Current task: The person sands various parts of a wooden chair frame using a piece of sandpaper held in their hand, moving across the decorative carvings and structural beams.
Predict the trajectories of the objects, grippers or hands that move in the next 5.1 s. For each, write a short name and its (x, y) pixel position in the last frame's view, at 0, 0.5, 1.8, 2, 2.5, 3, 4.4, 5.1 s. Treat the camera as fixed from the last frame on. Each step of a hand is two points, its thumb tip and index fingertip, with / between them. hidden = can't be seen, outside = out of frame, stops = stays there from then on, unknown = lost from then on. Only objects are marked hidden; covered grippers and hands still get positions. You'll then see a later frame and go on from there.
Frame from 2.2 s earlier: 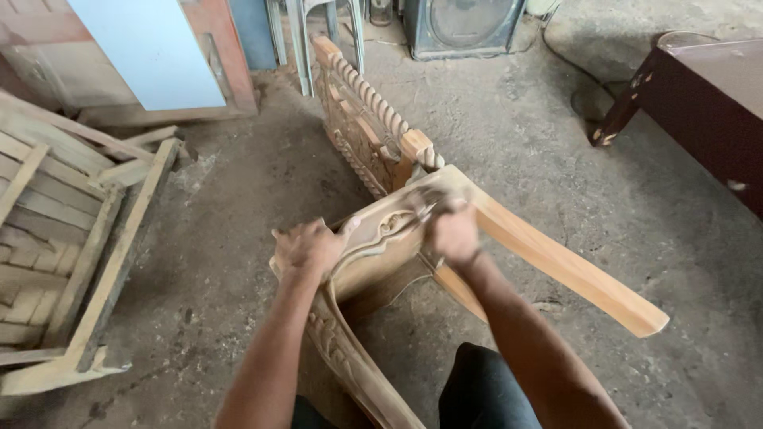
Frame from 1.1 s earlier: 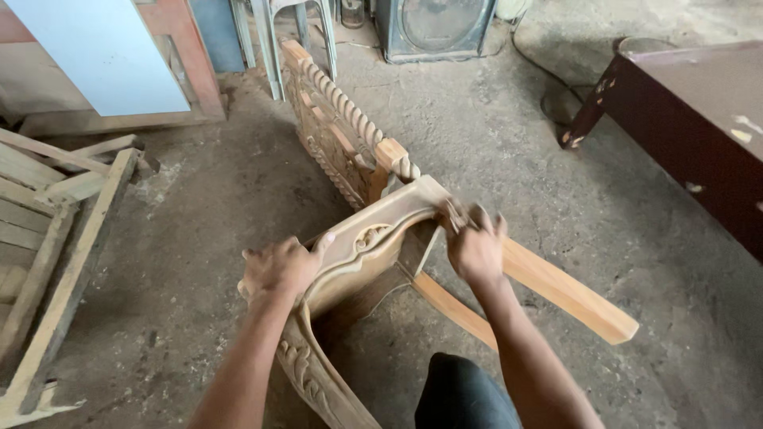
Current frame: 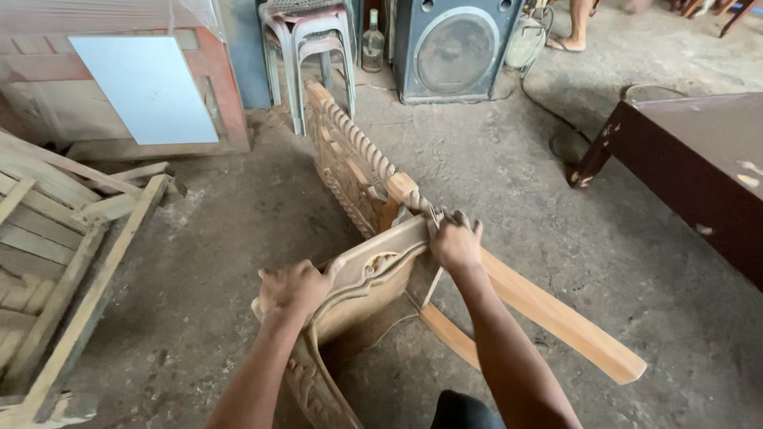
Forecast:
carved wooden chair frame: (381, 272) (371, 274) (361, 278) (365, 276) (376, 272) (376, 275) (380, 269) (374, 273)
worn reddish sandpaper: (438, 217) (421, 244) (379, 268) (394, 254) (429, 233) (376, 266) (429, 208) (432, 163)
left hand: (339, 259)/(306, 280) (336, 259)/(304, 276) (321, 241)/(313, 249) (314, 241)/(308, 259) (323, 245)/(292, 253) (324, 244)/(294, 267) (329, 242)/(302, 268) (325, 239)/(301, 263)
right hand: (431, 223)/(436, 212) (414, 267)/(413, 254) (377, 277)/(382, 261) (397, 265)/(395, 258) (422, 253)/(415, 236) (391, 288)/(390, 273) (426, 209)/(434, 210) (415, 181)/(424, 188)

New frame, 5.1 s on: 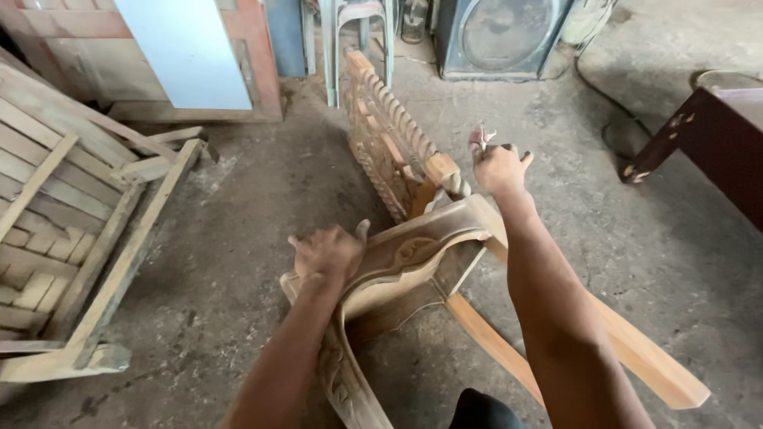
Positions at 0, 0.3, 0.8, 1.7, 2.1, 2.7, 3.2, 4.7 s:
carved wooden chair frame: (415, 257) (407, 251) (410, 257) (410, 315) (407, 254) (404, 256) stops
worn reddish sandpaper: (480, 142) (455, 174) (451, 211) (388, 416) (297, 277) (306, 233) (318, 263) (368, 252)
left hand: (364, 217)/(336, 239) (360, 218)/(337, 260) (361, 218)/(335, 228) (391, 413)/(392, 405) (312, 297)/(320, 272) (329, 250)/(331, 241) (331, 258)/(330, 248) (378, 241)/(375, 237)
right hand: (461, 161)/(469, 169) (460, 171)/(471, 181) (447, 229)/(449, 209) (400, 426)/(392, 408) (497, 276)/(536, 239) (505, 276)/(534, 248) (503, 278)/(530, 253) (510, 272)/(532, 250)

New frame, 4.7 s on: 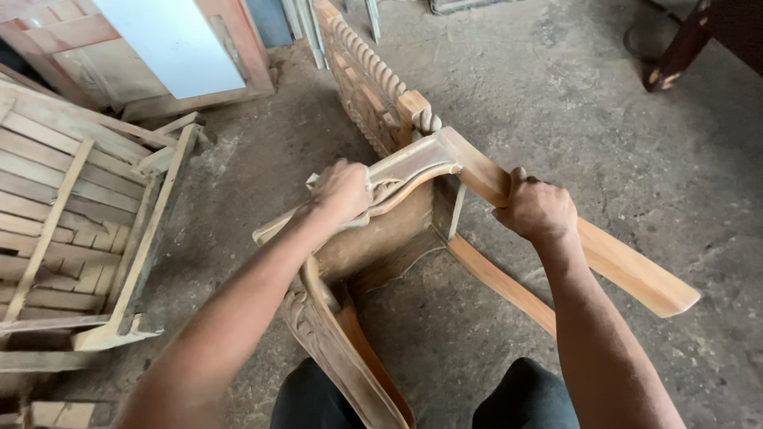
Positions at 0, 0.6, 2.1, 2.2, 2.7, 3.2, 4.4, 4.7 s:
carved wooden chair frame: (391, 207) (394, 203) (412, 198) (413, 197) (384, 200) (386, 221) stops
worn reddish sandpaper: (358, 205) (380, 159) (450, 147) (432, 144) (311, 213) (394, 318) (382, 335) (423, 333)
left hand: (366, 193)/(364, 191) (380, 175)/(389, 170) (455, 163)/(447, 146) (429, 157)/(427, 163) (340, 218)/(339, 214) (383, 302)/(384, 298) (358, 319)/(354, 317) (329, 316)/(328, 316)
right hand: (499, 207)/(521, 183) (499, 210)/(523, 182) (503, 206)/(523, 180) (503, 203)/(523, 180) (494, 209)/(520, 182) (387, 339)/(396, 290) (411, 324)/(397, 323) (432, 334)/(431, 335)

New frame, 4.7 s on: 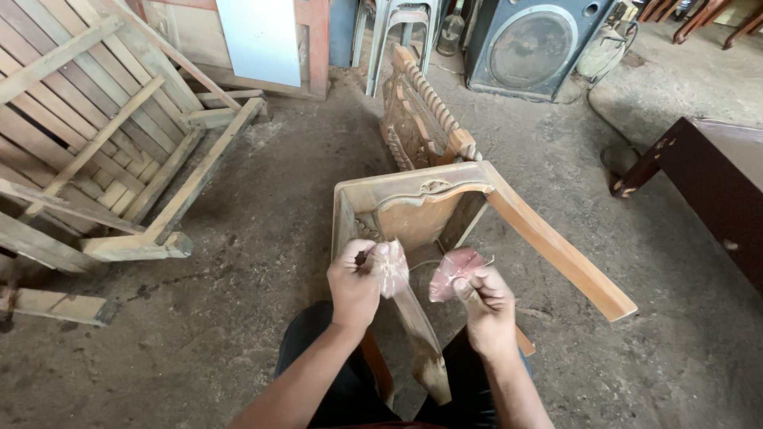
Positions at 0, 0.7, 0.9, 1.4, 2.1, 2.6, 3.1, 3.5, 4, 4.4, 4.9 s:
worn reddish sandpaper: (453, 275) (433, 312) (454, 270) (434, 211) (475, 168) (452, 196) (493, 178) (508, 181) (468, 201) (443, 202) (460, 205)
left hand: (386, 248)/(383, 249) (441, 295)/(438, 284) (434, 250)/(431, 223) (419, 215)/(399, 169) (408, 216)/(393, 178) (413, 217)/(394, 177) stops
right hand: (457, 280)/(457, 279) (428, 317)/(428, 304) (457, 282)/(453, 274) (457, 205)/(454, 202) (458, 177)/(466, 184) (442, 204)/(440, 189) (494, 172)/(502, 187) (506, 183)/(502, 179) (457, 204)/(464, 185) (442, 206)/(448, 188) (452, 214)/(458, 196)

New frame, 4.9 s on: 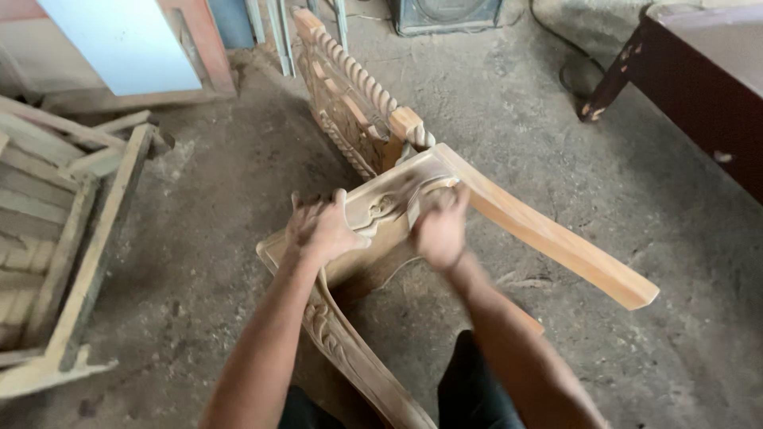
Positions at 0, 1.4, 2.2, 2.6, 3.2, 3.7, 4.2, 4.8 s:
carved wooden chair frame: (386, 219) (388, 223) (384, 278) (384, 220) (374, 217) (375, 218) (375, 211) (368, 211)
worn reddish sandpaper: (424, 204) (379, 222) (375, 384) (315, 230) (291, 241) (290, 242) (299, 238) (343, 202)
left hand: (368, 247)/(342, 203) (369, 249)/(343, 205) (401, 406)/(395, 394) (323, 238)/(330, 219) (288, 255)/(310, 246) (294, 258)/(312, 240) (309, 260)/(325, 238) (336, 224)/(361, 217)
right hand: (418, 216)/(420, 193) (386, 233)/(371, 215) (375, 391)/(391, 387) (387, 167)/(381, 144) (384, 170)/(389, 167) (380, 169)/(389, 168) (377, 171)/(388, 167) (378, 164)/(383, 166)

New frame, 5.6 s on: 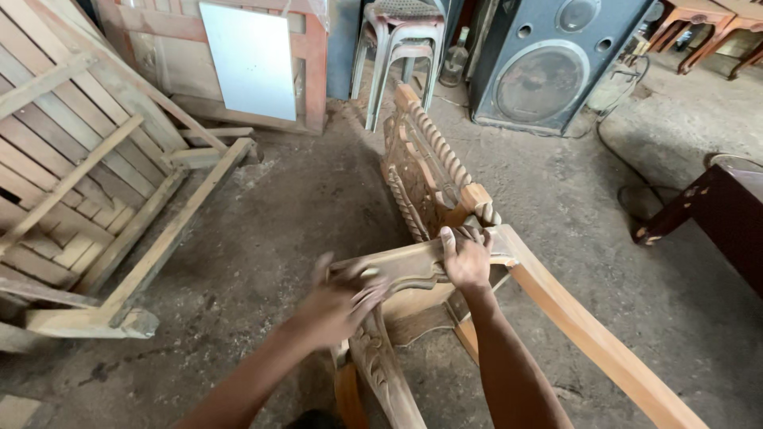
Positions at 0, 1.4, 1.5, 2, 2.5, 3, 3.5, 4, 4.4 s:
carved wooden chair frame: (434, 272) (432, 275) (434, 272) (485, 331) (485, 331) (485, 331) (459, 277) stops
worn reddish sandpaper: (367, 282) (358, 313) (349, 296) (318, 346) (418, 420) (480, 359) (469, 262) (501, 250) (464, 270)
left hand: (376, 297)/(391, 279) (377, 316)/(382, 296) (376, 309)/(371, 305) (322, 365)/(326, 346) outside/(417, 399) (461, 332)/(450, 297) (431, 297)/(407, 235) (429, 303)/(403, 255) (436, 301)/(410, 256)
right hand: (443, 234)/(446, 234) (438, 233)/(443, 230) (437, 232)/(443, 230) (441, 249)/(435, 234) outside/(457, 397) (485, 359)/(476, 343) (479, 270)/(472, 262) (493, 259)/(493, 248) (476, 288)/(481, 282)

